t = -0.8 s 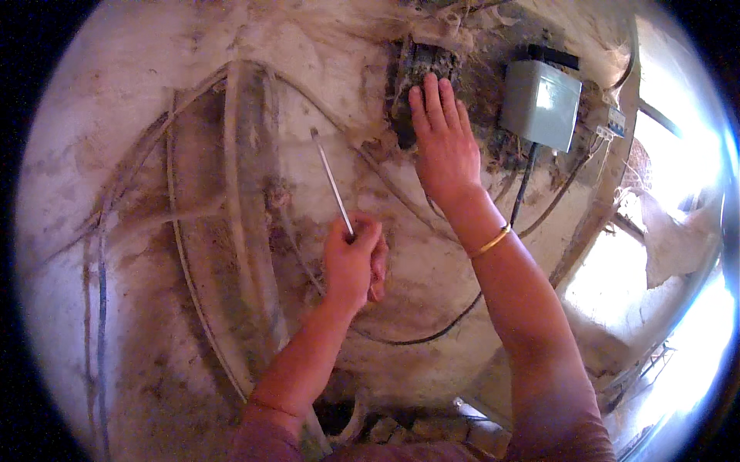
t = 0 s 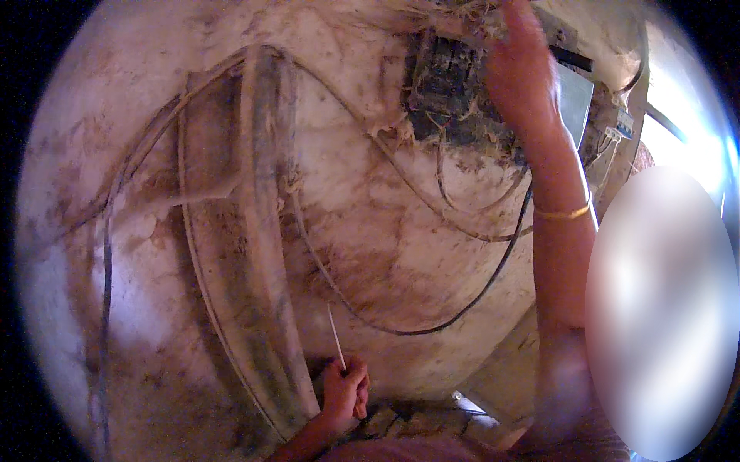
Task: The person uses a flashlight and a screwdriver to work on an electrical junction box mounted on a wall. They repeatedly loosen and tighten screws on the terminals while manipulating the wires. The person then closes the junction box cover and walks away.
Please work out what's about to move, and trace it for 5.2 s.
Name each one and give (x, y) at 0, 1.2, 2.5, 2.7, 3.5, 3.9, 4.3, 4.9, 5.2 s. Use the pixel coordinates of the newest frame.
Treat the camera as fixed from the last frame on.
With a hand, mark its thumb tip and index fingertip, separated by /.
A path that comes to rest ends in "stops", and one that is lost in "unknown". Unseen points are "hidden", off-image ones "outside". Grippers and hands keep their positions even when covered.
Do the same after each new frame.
screwdriver with metal shaft: (341, 353) outside hidden hidden hidden hidden hidden hidden hidden
straw hand broom: hidden (618, 389) (618, 389) (618, 389) (618, 389) (618, 389) (618, 389) (621, 389) (612, 404)
left hand: (365, 370)/(361, 373) outside (525, 430)/(521, 426) (549, 435)/(545, 431) (587, 419)/(580, 420) (675, 297)/(680, 288) unknown
right hand: (492, 36)/outside outside unknown

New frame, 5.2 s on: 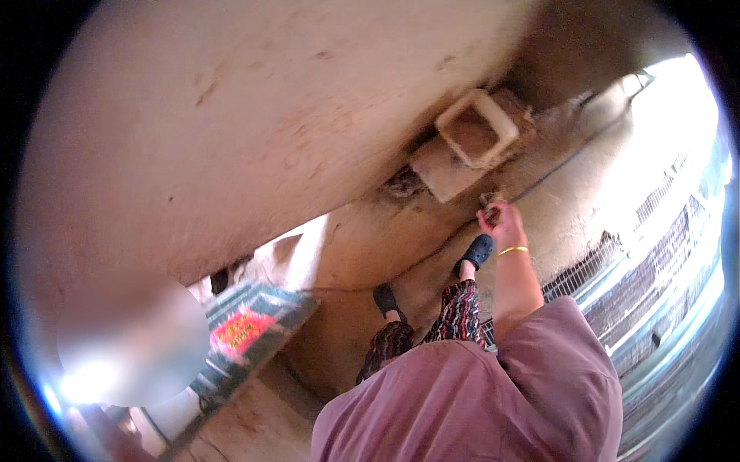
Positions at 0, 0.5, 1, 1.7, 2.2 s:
straw hand broom: (490, 206) (499, 225) (488, 309) (235, 316) (292, 369)
left hand: (181, 343)/(157, 322) (294, 287)/(292, 274) (438, 231)/(443, 224) (428, 360)/(431, 356) (415, 382)/(417, 378)
right hand: (493, 203)/(492, 205) (513, 273)/(516, 274) (396, 399)/(406, 394) (309, 347)/(309, 345) (290, 382)/(289, 378)

